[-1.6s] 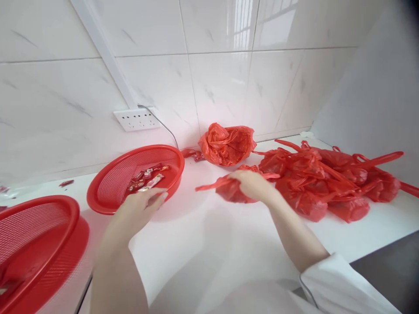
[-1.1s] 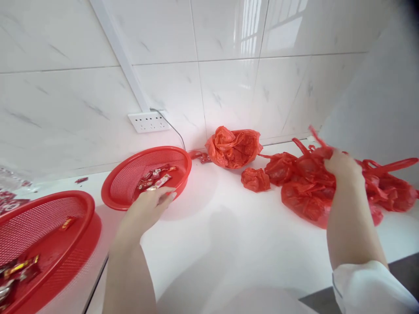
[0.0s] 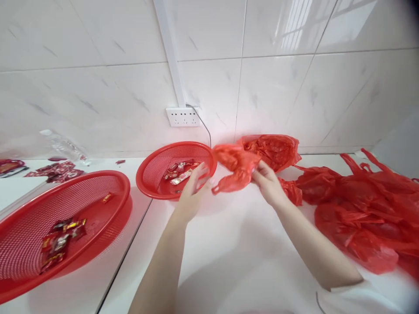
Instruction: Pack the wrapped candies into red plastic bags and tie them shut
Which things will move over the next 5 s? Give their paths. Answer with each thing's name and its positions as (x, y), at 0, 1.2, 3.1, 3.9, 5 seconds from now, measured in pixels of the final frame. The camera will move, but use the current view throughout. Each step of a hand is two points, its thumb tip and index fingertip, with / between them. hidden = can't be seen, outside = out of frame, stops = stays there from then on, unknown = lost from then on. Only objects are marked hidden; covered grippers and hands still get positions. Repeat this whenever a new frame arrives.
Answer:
red plastic bag: (237, 166) (239, 210) (237, 225) (227, 215) (234, 221)
red plastic colander basket: (176, 170) (176, 170) (176, 170) (176, 170) (204, 160)
long pink and white candy: (181, 177) (181, 177) (181, 177) (181, 177) (207, 199)
left hand: (215, 179)/(210, 164) (260, 239)/(263, 224) (224, 225)/(222, 227) (198, 191)/(206, 198) (201, 204)/(201, 196)
right hand: (249, 168)/(243, 164) (269, 204)/(261, 200) unknown

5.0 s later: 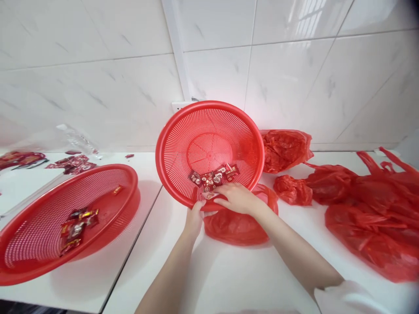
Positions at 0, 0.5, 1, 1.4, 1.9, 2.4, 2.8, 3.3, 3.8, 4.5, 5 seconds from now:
red plastic colander basket: (209, 155) (193, 153) (180, 149) (196, 145) (229, 152) (181, 148) (176, 144) (180, 145) (204, 147) (186, 147) (219, 156)
long pink and white candy: (211, 194) (231, 191) (237, 201) (234, 210) stops
red wrapped candy: hidden hidden hidden hidden (228, 185) (235, 184) (236, 185) (233, 198) hidden hidden hidden
dark red wrapped candy: hidden (189, 177) (189, 177) (189, 177) (189, 177) (189, 177) (189, 177) (189, 177) (220, 197) (235, 204) (235, 204)
red and white wrapped candy: hidden hidden hidden hidden hidden (210, 169) (210, 169) (210, 169) (210, 169) (210, 169) (228, 174)
left hand: (206, 200)/(206, 192) (200, 197)/(199, 192) (198, 196)/(195, 188) (209, 201)/(202, 191) (224, 212)/(219, 201) (197, 194)/(192, 184) (196, 194)/(184, 180) (197, 195)/(187, 182) (208, 200)/(203, 189) (201, 196)/(190, 183) (215, 203)/(210, 191)
right hand: (215, 199)/(214, 192) (242, 194)/(237, 198) (242, 201)/(247, 208) (234, 188)/(229, 190) (224, 192)/(224, 179) (233, 177)/(226, 178) (232, 179)/(230, 184) (231, 186)/(231, 188) (221, 208)/(212, 197) (234, 184)/(227, 180) (231, 180)/(229, 181)

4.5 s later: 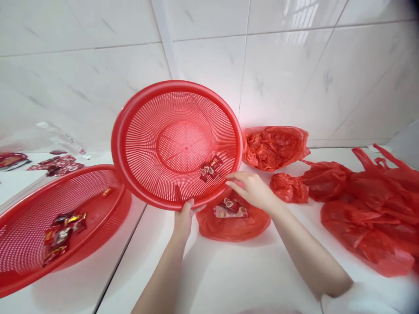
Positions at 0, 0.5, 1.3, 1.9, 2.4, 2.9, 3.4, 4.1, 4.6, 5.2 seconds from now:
red plastic colander basket: (178, 146) (214, 154) (202, 147) (168, 145) (168, 144) (208, 151) (178, 146) (206, 147) (167, 148) (160, 150)
red and white wrapped candy: (209, 171) (222, 174) (225, 223) stops
red wrapped candy: hidden hidden (216, 181) (231, 185) (236, 198) hidden hidden hidden hidden hidden
red wrapped candy: hidden hidden (205, 169) (205, 169) (205, 169) (220, 189) (236, 179) (235, 193) (234, 203) (234, 203)
small orange-red wrapped candy: hidden hidden hidden hidden hidden hidden (201, 178) (218, 183) (227, 188) (221, 197)
left hand: (194, 197)/(183, 184) (209, 204)/(205, 192) (204, 201)/(196, 188) (188, 195)/(178, 182) (189, 196)/(178, 182) (206, 203)/(199, 190) (192, 197)/(183, 183) (206, 204)/(200, 192) (188, 197)/(181, 186) (185, 196)/(179, 188)
right hand: (229, 184)/(222, 180) (226, 180)/(224, 181) (220, 191)/(215, 184) (229, 186)/(227, 182) (231, 180)/(230, 188) (221, 201)/(215, 189) (231, 181)/(226, 180) (223, 189)/(220, 178) (232, 186)/(223, 180) (235, 186)/(229, 182)

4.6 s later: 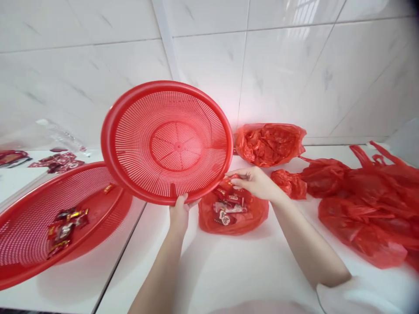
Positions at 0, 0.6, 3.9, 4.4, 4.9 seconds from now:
red plastic bag: (233, 211) (233, 211) (233, 211) (238, 215) (256, 227)
red plastic colander basket: (168, 143) (161, 144) (45, 227) stops
small orange-red wrapped candy: (227, 184) (221, 192) hidden hidden hidden
left hand: (188, 192)/(181, 182) (185, 191)/(179, 184) (189, 198)/(186, 210) (204, 202)/(201, 206) (195, 179)/(193, 171)
right hand: (231, 181)/(223, 176) (234, 182)/(228, 177) (188, 216)/(185, 214) (267, 197)/(261, 198) (266, 170)/(262, 165)

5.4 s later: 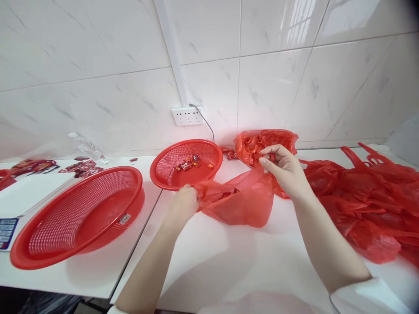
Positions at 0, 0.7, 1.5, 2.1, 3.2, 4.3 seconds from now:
red plastic bag: (241, 201) (227, 199) (232, 197) (233, 193) (231, 192) hidden
left hand: (199, 200)/(199, 205) (242, 166)/(239, 166) (230, 159)/(236, 169) (226, 177)/(239, 178) (209, 179)/(207, 184) (219, 210)/(215, 217)
right hand: (261, 160)/(262, 155) (232, 152)/(224, 149) (244, 165)/(245, 154) (245, 160)/(237, 158) (259, 149)/(253, 154) unknown

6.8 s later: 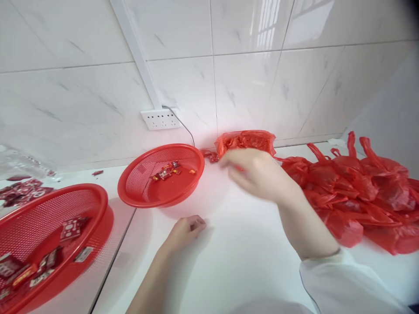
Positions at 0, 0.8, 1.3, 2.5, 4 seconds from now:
red plastic bag: hidden (247, 141) (226, 192) (222, 221) (219, 221)
crumpled red plastic bag: hidden (219, 138) (190, 199) (213, 180) (213, 180)
right hand: (237, 183)/(224, 184) (260, 144)/(268, 124) (243, 171)/(230, 169) (247, 203)/(240, 210) (238, 213)/(233, 210)

